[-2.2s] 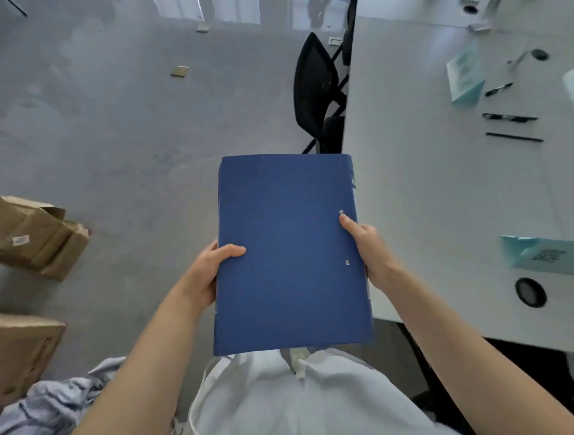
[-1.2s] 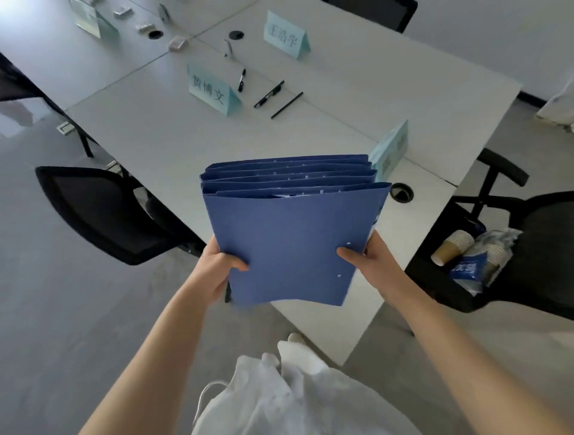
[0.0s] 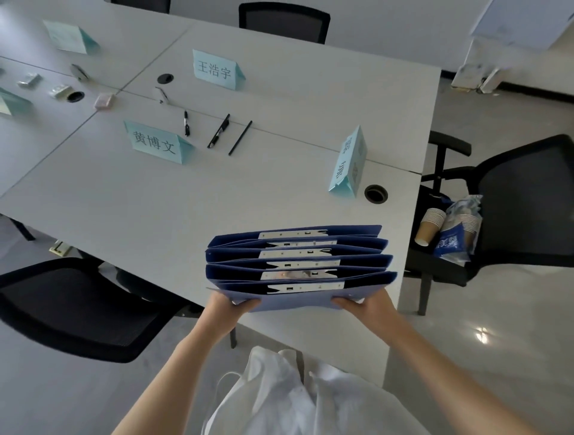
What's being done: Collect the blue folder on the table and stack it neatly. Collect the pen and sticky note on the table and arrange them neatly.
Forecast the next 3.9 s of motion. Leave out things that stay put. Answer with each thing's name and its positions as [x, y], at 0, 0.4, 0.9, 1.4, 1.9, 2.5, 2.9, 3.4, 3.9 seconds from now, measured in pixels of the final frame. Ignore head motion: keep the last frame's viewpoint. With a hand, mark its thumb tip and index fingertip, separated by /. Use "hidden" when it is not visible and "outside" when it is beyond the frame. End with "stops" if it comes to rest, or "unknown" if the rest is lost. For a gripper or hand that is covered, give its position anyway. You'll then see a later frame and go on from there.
stack of blue folders: [300, 267] [310, 246] [315, 285] [316, 287] [317, 287] [345, 284] stops
left hand: [258, 300]/[253, 280] [273, 270]/[269, 246] [291, 263]/[289, 262] [291, 267]/[284, 264] [278, 272]/[274, 273] [196, 260]/[203, 259] [165, 212]/[173, 211] [202, 132]/[209, 133] [216, 128]/[216, 127]
right hand: [328, 299]/[340, 276] [350, 265]/[364, 246] [363, 268]/[364, 293] [362, 270]/[374, 301] [369, 271]/[382, 296] [286, 251]/[292, 260] [236, 219]/[238, 226] [244, 139]/[245, 145] [239, 130]/[248, 137]

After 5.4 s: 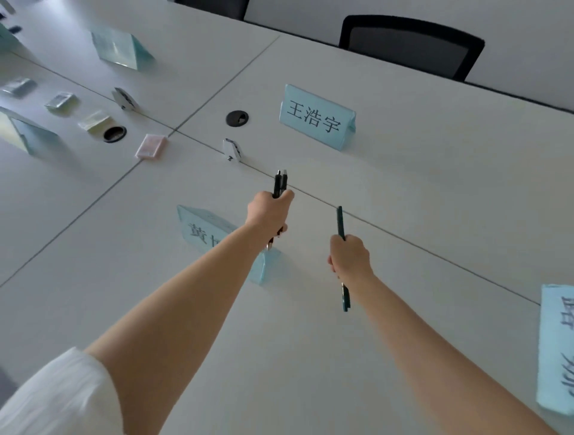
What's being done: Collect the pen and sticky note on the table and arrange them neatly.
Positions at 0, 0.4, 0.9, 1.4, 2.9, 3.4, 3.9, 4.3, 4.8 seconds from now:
black click pen: [283, 187] [163, 372] outside outside outside [79, 108] [98, 120] [39, 70] outside
black gel pen: [277, 188] [167, 348] outside outside outside [86, 114] [103, 125] [47, 77] outside
dark green pencils: [343, 258] [281, 402] outside outside outside [140, 130] [141, 141] [69, 112] [42, 77]
yellow sticky note pad: [94, 121] [94, 121] [94, 121] [94, 121] [94, 121] [97, 119] [108, 130] [66, 90] [4, 74]
pink sticky note pad: [151, 146] [151, 146] [151, 146] [151, 146] [151, 146] [147, 144] [146, 156] [84, 109] [52, 83]
left hand: [288, 196]/[284, 208] [177, 350]/[186, 370] outside outside outside [70, 114]/[64, 106] [90, 124]/[83, 117] [32, 73]/[33, 85] outside
right hand: [337, 242]/[331, 250] [267, 374]/[260, 377] outside outside outside [123, 138]/[147, 143] [119, 156]/[145, 156] [51, 107]/[74, 111] [26, 69]/[50, 81]

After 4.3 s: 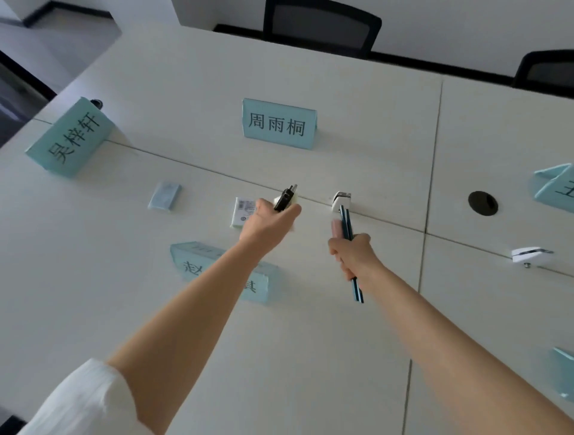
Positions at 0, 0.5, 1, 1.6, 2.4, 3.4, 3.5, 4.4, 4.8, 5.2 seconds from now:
black click pen: [286, 198] [162, 183] [174, 186] [161, 192] outside hidden hidden outside outside outside
black gel pen: [283, 201] [157, 184] [169, 186] [153, 193] outside hidden hidden outside outside outside
dark green pencils: [351, 251] [255, 194] [236, 194] [251, 210] outside hidden hidden hidden outside outside
yellow sticky note pad: [287, 206] [159, 186] [171, 188] [171, 198] outside hidden hidden outside outside outside
pink sticky note pad: [337, 233] [253, 196] [241, 205] [247, 204] outside hidden hidden hidden outside outside
light blue sticky note pad: [164, 196] [164, 196] [167, 199] [172, 205] outside hidden hidden outside outside outside
pale green sticky note pad: [243, 213] [243, 213] [234, 215] [237, 210] outside hidden hidden hidden outside outside
left hand: [293, 209]/[276, 217] [171, 193]/[145, 188] [178, 194]/[155, 184] [176, 205]/[161, 211] outside unknown
right hand: [332, 251]/[340, 244] [238, 191]/[264, 198] [235, 206]/[263, 199] [233, 208]/[255, 217] outside unknown

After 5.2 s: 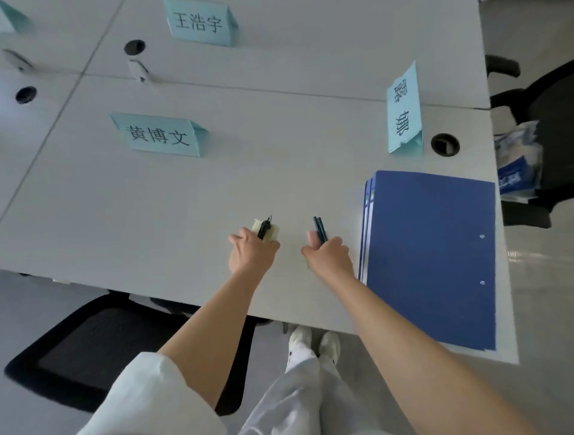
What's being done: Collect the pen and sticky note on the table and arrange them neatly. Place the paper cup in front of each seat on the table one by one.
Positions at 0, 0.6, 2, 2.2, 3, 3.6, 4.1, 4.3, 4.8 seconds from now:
black click pen: [265, 229] [251, 228] [336, 238] stops
black gel pen: [262, 231] [247, 229] [352, 260] stops
dark green pencils: [321, 233] [329, 234] [359, 259] stops
light blue sticky note pad: [273, 265] [275, 251] [270, 255] [270, 255] hidden hidden hidden hidden hidden
pale green sticky note pad: [311, 276] [304, 259] [288, 257] stops
stack of paper cups: hidden hidden [480, 168] [480, 168] [480, 168] [481, 166] [463, 177] [465, 178] [518, 150]
left hand: [271, 245]/[250, 243] [269, 239]/[247, 235] [380, 235]/[385, 232] [462, 258]/[467, 253] outside/[556, 197] [519, 168]/[500, 163] [487, 182]/[465, 167] [489, 182]/[467, 163] outside/[542, 107]
right hand: [308, 249]/[329, 248] [315, 236]/[333, 244] [466, 246]/[457, 241] [536, 265]/[526, 259] outside [527, 136]/[516, 135] [496, 148]/[500, 144] [500, 146]/[493, 150] outside/[566, 105]

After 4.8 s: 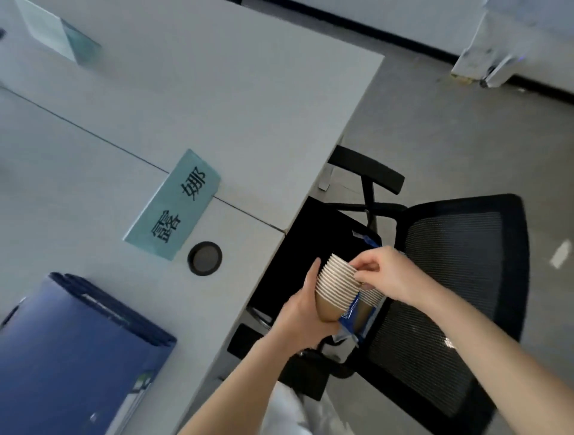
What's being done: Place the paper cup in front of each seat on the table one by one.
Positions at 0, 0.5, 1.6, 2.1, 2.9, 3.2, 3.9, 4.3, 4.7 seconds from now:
stack of paper cups: [335, 287] [286, 315] [133, 391] outside outside outside outside outside outside
brown paper cup: hidden [282, 335] [224, 251] outside hidden hidden hidden hidden hidden
left hand: [341, 328]/[319, 257] [287, 397]/[259, 300] outside outside unknown
right hand: [356, 278]/[346, 267] [301, 350]/[289, 333] [234, 256]/[238, 243] outside unknown

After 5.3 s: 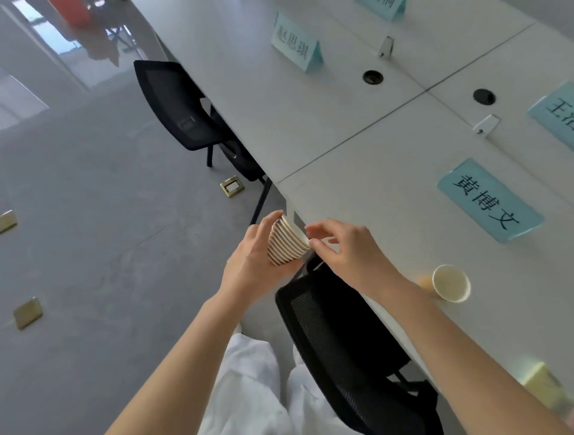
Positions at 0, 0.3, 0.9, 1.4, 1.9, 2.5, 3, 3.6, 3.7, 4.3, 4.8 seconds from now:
stack of paper cups: [287, 240] [199, 208] [131, 112] [124, 52] [114, 39] [54, 5] outside outside outside outside outside
brown paper cup: hidden [176, 186] [102, 54] [208, 45] [189, 31] outside hidden hidden hidden hidden hidden
left hand: [302, 260]/[282, 211] [210, 227]/[198, 183] [142, 126]/[131, 95] [134, 63]/[122, 36] [123, 48]/[112, 23] [62, 16]/outside outside outside outside outside outside
right hand: [312, 240]/[304, 228] [212, 205]/[205, 200] [155, 91]/[155, 85] [231, 73]/[231, 76] [210, 66]/[213, 56] outside outside outside outside outside outside

